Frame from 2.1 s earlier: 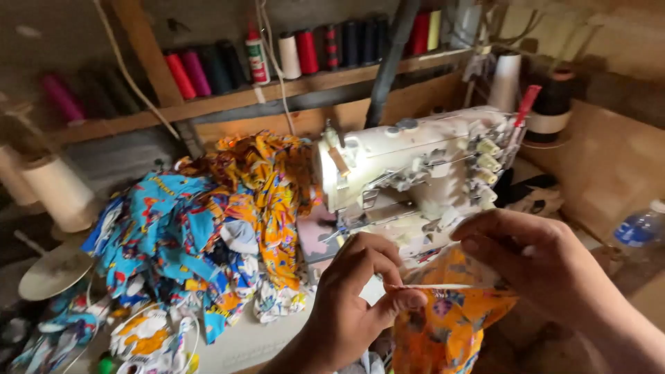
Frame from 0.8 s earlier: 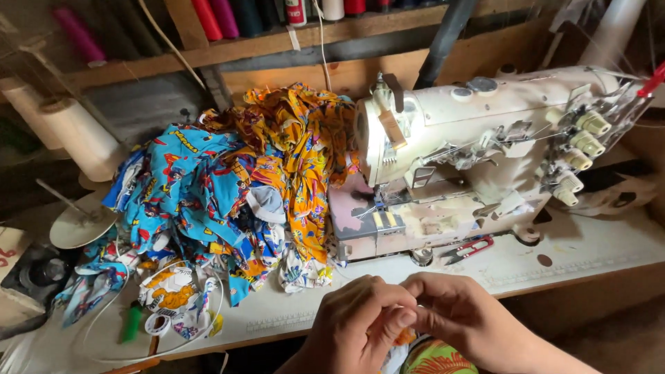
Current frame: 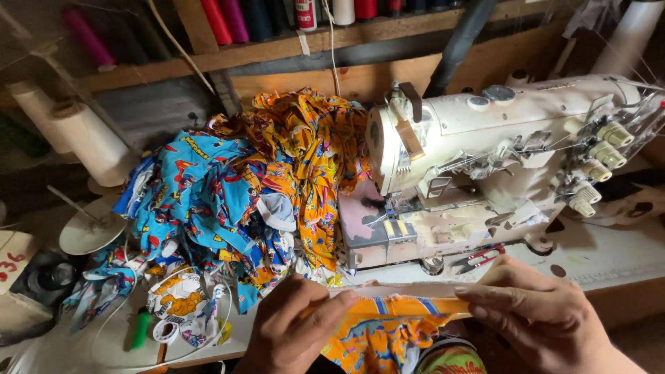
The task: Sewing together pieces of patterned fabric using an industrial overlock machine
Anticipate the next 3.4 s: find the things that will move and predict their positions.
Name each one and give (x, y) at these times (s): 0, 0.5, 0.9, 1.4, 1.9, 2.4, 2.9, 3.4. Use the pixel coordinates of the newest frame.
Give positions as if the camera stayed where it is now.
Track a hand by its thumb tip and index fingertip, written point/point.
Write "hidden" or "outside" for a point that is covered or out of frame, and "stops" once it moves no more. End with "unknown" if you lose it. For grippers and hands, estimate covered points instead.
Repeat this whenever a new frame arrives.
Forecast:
orange dinosaur-print garment: (390, 327) (381, 347) (366, 357) (366, 339) (365, 258) (377, 262) (378, 263) (370, 254)
left hand: (341, 300)/(352, 291) (324, 326)/(331, 301) (327, 334)/(332, 321) (323, 304)/(324, 313) (370, 195)/(360, 208) (373, 209)/(372, 209) (381, 194)/(379, 183) (374, 185)/(373, 175)
right hand: (478, 312)/(456, 291) (471, 348)/(457, 340) (430, 337)/(419, 337) (436, 348)/(421, 327) (392, 268)/(381, 275) (413, 283)/(409, 288) (410, 275)/(402, 283) (405, 263)/(394, 268)

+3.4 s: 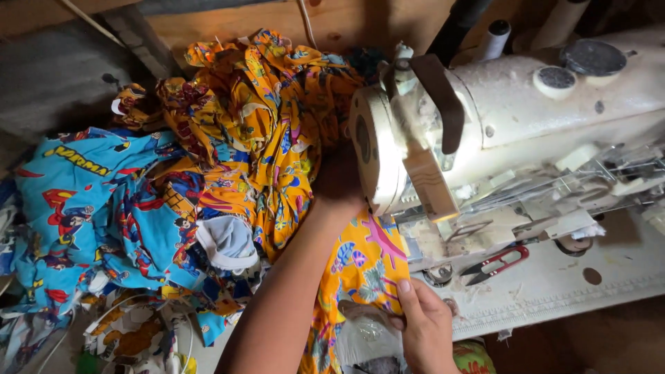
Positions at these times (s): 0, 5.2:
orange dinosaur-print garment: (359, 270) (302, 265)
left hand: (362, 176)/(361, 160) (362, 204)/(361, 194)
right hand: (402, 283)/(389, 287) outside

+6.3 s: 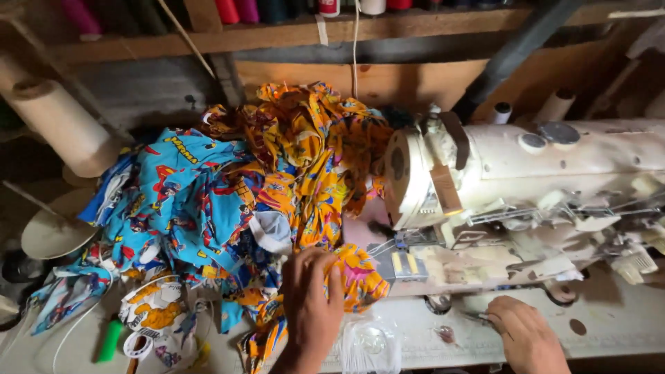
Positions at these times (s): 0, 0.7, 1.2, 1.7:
orange dinosaur-print garment: (348, 283) (339, 283) (337, 299) (326, 311)
red thread snips: (486, 317) (385, 267) (397, 297) (375, 342)
left hand: (335, 264)/(334, 258) (348, 264)/(343, 278) (345, 298)/(332, 312) (345, 333)/(336, 348)
right hand: (498, 322)/(490, 312) (379, 272)/(385, 257) (389, 305)/(392, 286) (372, 355)/(379, 332)

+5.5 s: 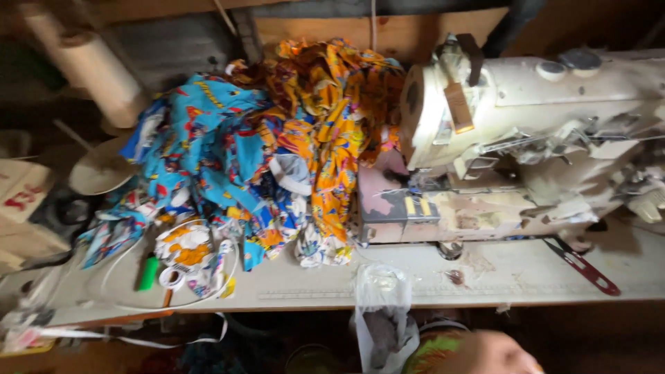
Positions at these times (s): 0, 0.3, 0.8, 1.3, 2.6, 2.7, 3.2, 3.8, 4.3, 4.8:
orange cartoon-print garment with pale reverse side: hidden (328, 302) (325, 253) (311, 269) (317, 257) (315, 259) (302, 278) (306, 262) (393, 292) (347, 258)
red thread snips: (585, 267) (585, 267) (585, 267) (585, 267) (549, 280) (501, 301) (393, 331) (546, 246) stops

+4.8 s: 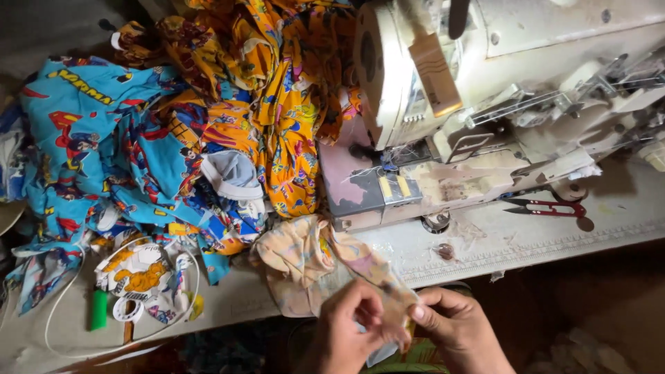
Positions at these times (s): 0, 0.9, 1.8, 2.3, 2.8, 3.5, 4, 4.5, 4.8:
orange cartoon-print garment with pale reverse side: (327, 268) (316, 284) (317, 282) (369, 204) (364, 203) (362, 198) (355, 198) (333, 210) (334, 206)
left hand: (408, 324)/(377, 312) (351, 344)/(355, 327) (341, 338)/(343, 323) (372, 151)/(360, 158) (364, 147)/(367, 135) (369, 141)/(368, 133) (360, 145)/(349, 103) (363, 142)/(369, 141) (364, 147)/(366, 153)
right hand: (413, 311)/(408, 314) (398, 365)/(391, 340) (404, 324)/(402, 306) (394, 213)/(388, 234) (400, 218)/(391, 229) (397, 211)/(402, 192) (399, 221)/(396, 201) (402, 201)/(392, 178) (413, 187)/(392, 170)

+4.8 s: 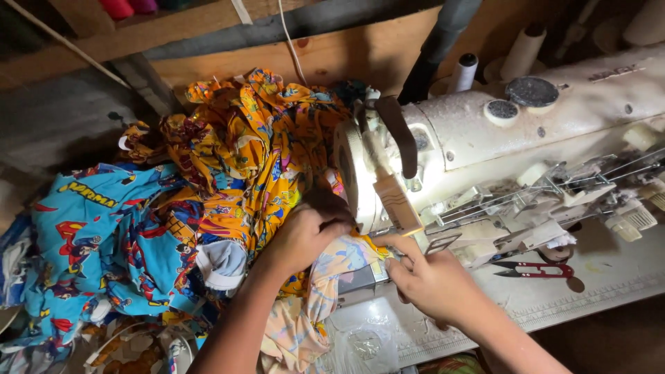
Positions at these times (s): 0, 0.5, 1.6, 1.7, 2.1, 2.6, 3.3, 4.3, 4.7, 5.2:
orange cartoon-print garment with pale reverse side: (322, 286) (318, 294) (317, 310) (318, 311) (316, 324) (316, 305) (308, 328) (316, 328) (325, 312) (368, 271)
left hand: (347, 227)/(350, 231) (331, 223)/(310, 230) (355, 250)/(361, 241) (360, 254)/(368, 245) (370, 268)/(381, 260) (327, 233)/(335, 238) (351, 260)/(351, 264) (366, 292)/(351, 287) (359, 273)/(349, 263) (369, 288)/(361, 287)
right hand: (395, 264)/(375, 246) (392, 263)/(386, 264) (386, 292)/(385, 293) (389, 304)/(393, 304) (394, 315)/(391, 313) (386, 275)/(377, 265) (387, 252)/(370, 242) (374, 328)/(372, 324) (374, 319)/(369, 314) (377, 302)/(373, 286)

